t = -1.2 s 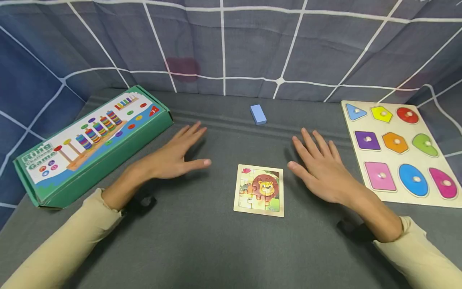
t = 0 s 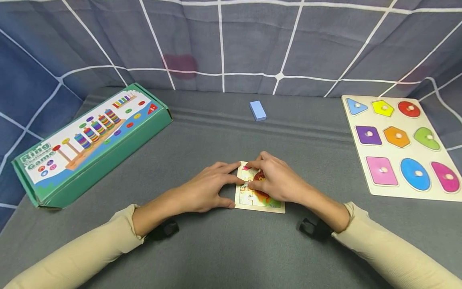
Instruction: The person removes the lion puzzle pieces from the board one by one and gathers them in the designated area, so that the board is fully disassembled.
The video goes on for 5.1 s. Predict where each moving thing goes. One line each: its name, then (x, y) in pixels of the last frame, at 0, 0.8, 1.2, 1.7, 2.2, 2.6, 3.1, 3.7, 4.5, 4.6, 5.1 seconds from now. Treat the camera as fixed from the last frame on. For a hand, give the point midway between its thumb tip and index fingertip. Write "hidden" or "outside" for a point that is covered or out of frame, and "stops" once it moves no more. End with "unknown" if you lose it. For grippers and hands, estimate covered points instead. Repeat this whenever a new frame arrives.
puzzle piece with pink bird: (246, 170) (247, 170) (247, 169) (257, 166) (284, 166) (299, 171) stops
right hand: (246, 177) (244, 173) (246, 170) (255, 166) (284, 170) (299, 172) (298, 172) (289, 171) (251, 178) stops

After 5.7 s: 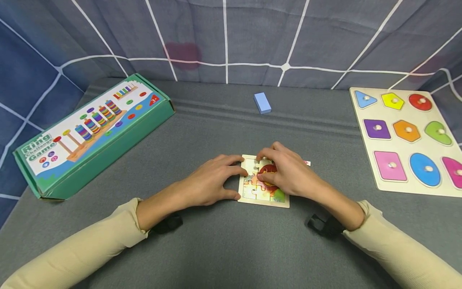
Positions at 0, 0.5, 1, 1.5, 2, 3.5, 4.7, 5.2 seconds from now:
cream puzzle piece with red mane: (264, 165) (263, 165) (263, 166) (263, 166) (264, 167) (280, 169) (319, 167) (325, 169)
right hand: (256, 171) (255, 167) (258, 165) (260, 164) (260, 169) (278, 169) (313, 165) (321, 166)

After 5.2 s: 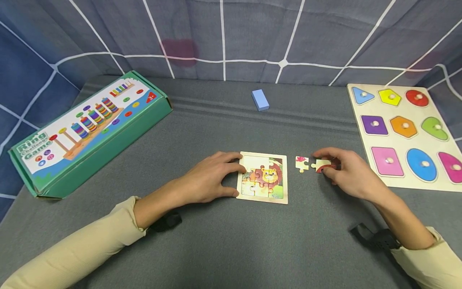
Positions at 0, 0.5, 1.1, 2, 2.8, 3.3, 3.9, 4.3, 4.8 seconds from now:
right hand: (319, 162) (318, 167) (324, 166) (308, 168) (272, 174) (272, 175) (271, 174) (270, 172) (271, 168)

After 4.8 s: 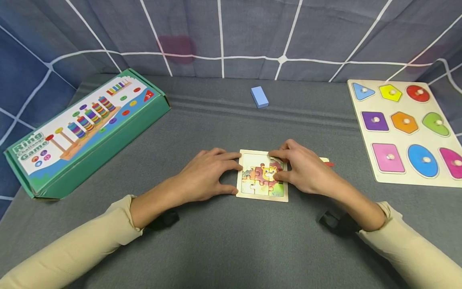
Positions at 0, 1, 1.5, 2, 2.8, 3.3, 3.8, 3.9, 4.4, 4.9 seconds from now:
puzzle piece with mane and foliage: (276, 163) (278, 164) (280, 164) (296, 165) (328, 165) (346, 163) (345, 165) stops
right hand: (271, 166) (274, 165) (277, 166) (291, 167) (326, 166) (343, 166) (344, 168) (344, 168) (342, 168) (339, 165)

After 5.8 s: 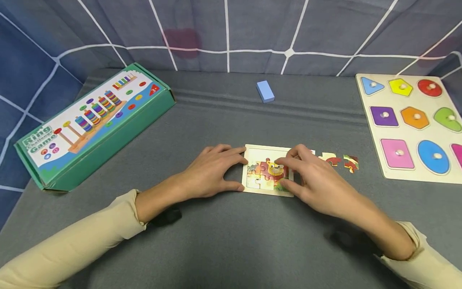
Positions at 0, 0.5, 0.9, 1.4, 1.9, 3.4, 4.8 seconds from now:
orange and green puzzle piece: (253, 169) (253, 169) (253, 169) (254, 168) (254, 167) (261, 164) (284, 169)
right hand: (278, 174) (259, 173) (256, 175) (258, 173) (257, 171) (261, 163) (286, 169)

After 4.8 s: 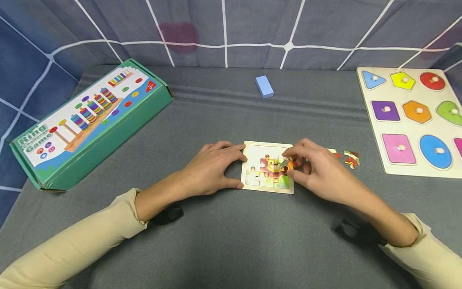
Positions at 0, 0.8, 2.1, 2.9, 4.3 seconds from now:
orange and green puzzle piece: (283, 166) (307, 168) (307, 172) (310, 171) hidden
right hand: (285, 166) (306, 171) (307, 175) (311, 173) (267, 164)

